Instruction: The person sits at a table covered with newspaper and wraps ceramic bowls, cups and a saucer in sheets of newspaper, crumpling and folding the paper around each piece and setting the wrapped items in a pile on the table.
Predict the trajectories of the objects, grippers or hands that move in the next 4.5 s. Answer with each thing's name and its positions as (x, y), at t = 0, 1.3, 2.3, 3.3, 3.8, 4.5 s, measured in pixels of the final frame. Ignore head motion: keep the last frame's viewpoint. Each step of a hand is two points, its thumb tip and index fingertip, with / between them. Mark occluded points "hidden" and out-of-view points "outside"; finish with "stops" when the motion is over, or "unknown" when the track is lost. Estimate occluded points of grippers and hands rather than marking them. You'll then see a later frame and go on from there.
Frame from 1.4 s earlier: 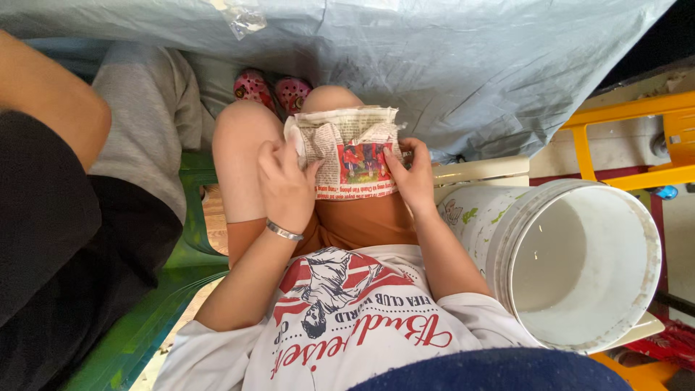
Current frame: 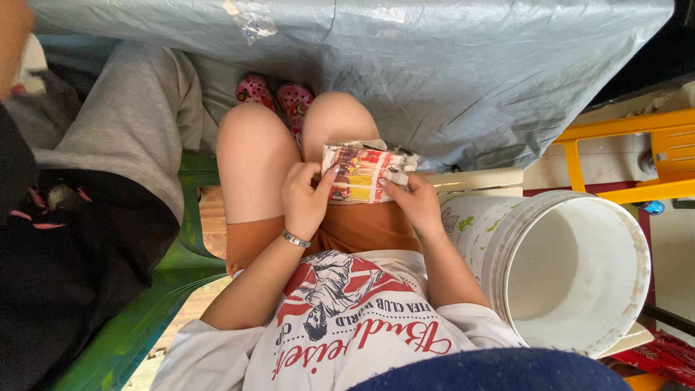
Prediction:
folded newspaper with red and yellow photo: (364, 174) outside outside outside outside outside
left hand: (332, 170)/(323, 171) outside outside outside outside outside
right hand: (385, 184)/(389, 179) outside outside outside outside outside

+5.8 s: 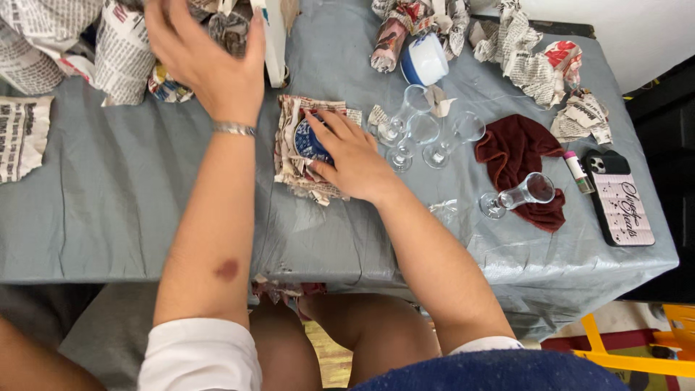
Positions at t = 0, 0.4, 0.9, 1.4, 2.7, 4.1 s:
newspaper sheet with red and orange print: hidden hidden outside (245, 102) (315, 141) (321, 130)
left hand: (258, 21)/outside (259, 27)/outside (220, 15)/outside (215, 109)/(191, 72) (321, 151)/(330, 125) (287, 136)/(300, 95)
right hand: (314, 168)/(310, 113) (314, 168)/(306, 118) (314, 170)/(303, 123) (296, 175)/(318, 89) (333, 156)/(308, 118) (344, 144)/(343, 108)

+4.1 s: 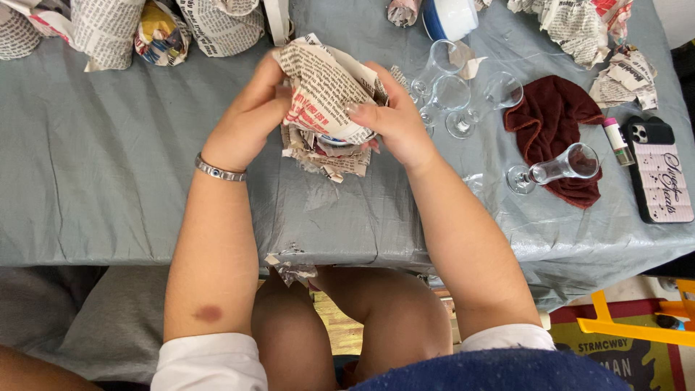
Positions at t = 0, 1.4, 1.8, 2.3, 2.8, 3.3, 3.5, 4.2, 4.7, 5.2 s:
newspaper sheet with red and orange print: (329, 92) (271, 135) (316, 147) (313, 147) (311, 167) (316, 191) (313, 204) (308, 205) (318, 190) (311, 228)
bunch of clear stemmed glasses: (458, 91) (458, 91) (458, 91) (458, 91) (429, 91) (331, 95) (270, 105) (241, 110) stops
clear stemmed glass: (553, 168) (553, 168) (553, 168) (553, 168) (553, 168) (553, 168) (553, 168) (553, 168) (551, 157) (250, 178)
left hand: (291, 99)/(305, 50) (256, 116)/(249, 96) (313, 130)/(310, 111) (308, 130)/(310, 112) (312, 154)/(322, 134) (314, 185)/(335, 164) (314, 199)/(336, 186) (301, 197)/(322, 170) (316, 177)/(336, 157) (304, 233)/(343, 211)
right hand: (354, 108)/(353, 66) (318, 191)/(321, 132) (396, 164)/(398, 147) (409, 91)/(432, 9) (419, 76)/(443, 54) (355, 41)/(370, 40) (282, 55)/(297, 54) (259, 69)/(282, 7) (543, 128)/(575, 133) (278, 169)/(266, 150)

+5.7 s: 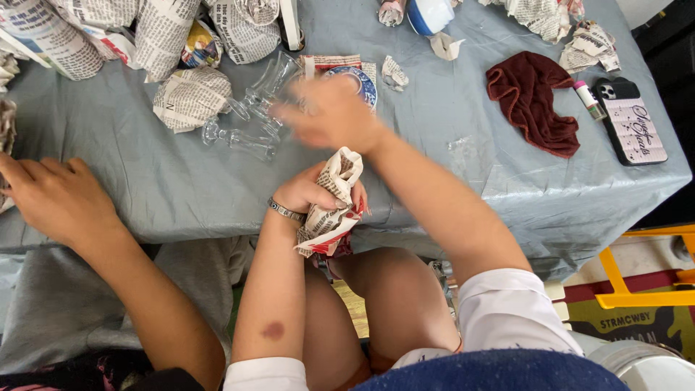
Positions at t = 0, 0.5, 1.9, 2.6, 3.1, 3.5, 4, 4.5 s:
newspaper sheet with red and orange print: (332, 203) (332, 197) (326, 204) (327, 212) (323, 223) (331, 214) (321, 102) (346, 84)
white and blue ceramic bowl: (430, 14) (433, 17) (180, 53) (229, 60) stops
left hand: (329, 206)/(355, 186) (330, 199)/(355, 175) (318, 213)/(345, 205) (327, 213)/(347, 203) (328, 225)/(342, 217) (338, 215)/(349, 201) (326, 87)/(324, 73) (343, 73)/(353, 60)
right hand: (306, 137)/(282, 114) (415, 53)/(439, 19) (211, 77)/(189, 40) (502, 44)/(503, 40) (473, 44)/(481, 33) (493, 20)/(498, 23) (488, 29)/(489, 36) (360, 141)/(372, 55)

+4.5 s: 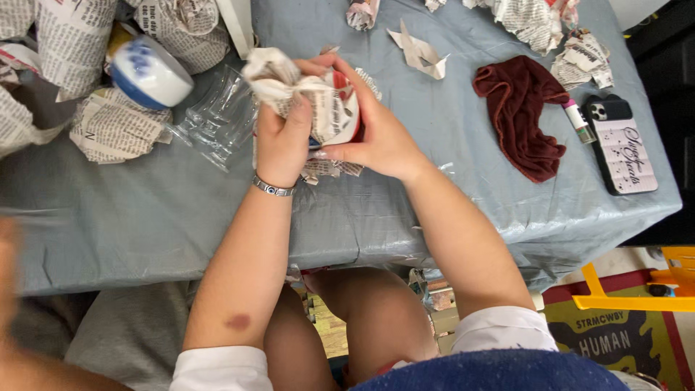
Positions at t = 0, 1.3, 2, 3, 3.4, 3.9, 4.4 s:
newspaper sheet with red and orange print: (309, 98) (440, 80) (390, 70) (273, 48) (436, 103) (498, 168) (401, 56)
white cup with pink flowers: hidden (385, 168) (420, 245) (381, 38) (301, 80) (257, 168) (255, 170)
left hand: (303, 89)/(316, 71) (365, 123)/(329, 46) (330, 92)/(315, 61) (276, 77)/(260, 60) (345, 140)/(321, 118) (388, 183)/(376, 160) (359, 123)/(364, 116)
right hand: (328, 160)/(340, 64) (480, 56)/(489, 43) (433, 221)/(414, 217) (357, 69)/(392, 16) (330, 104)/(352, 37) (345, 118)/(353, 62) (401, 94)/(404, 56)

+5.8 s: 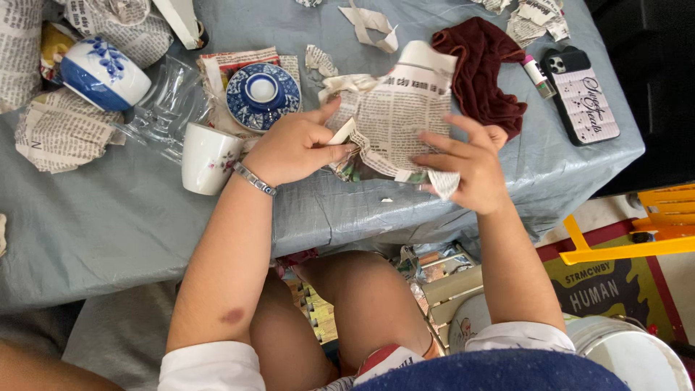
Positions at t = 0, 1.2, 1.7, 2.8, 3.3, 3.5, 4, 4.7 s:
newspaper sheet with red and orange print: (396, 122) (398, 123) (400, 123) (386, 131) (382, 148) (384, 162) (399, 168) (391, 171)
left hand: (342, 154)/(328, 156) (344, 124)/(330, 142) (356, 168)/(351, 168) (365, 167)/(365, 127) (391, 206)/(350, 159) (397, 247)/(360, 191) (365, 199)/(352, 196) (357, 178)/(378, 159)
right hand: (428, 179)/(424, 160) (449, 119)/(464, 131) (443, 108)/(460, 129) (382, 161)/(382, 131) (400, 204)/(413, 158) (402, 222)/(396, 188) (437, 183)/(436, 196) (418, 206)/(421, 165)

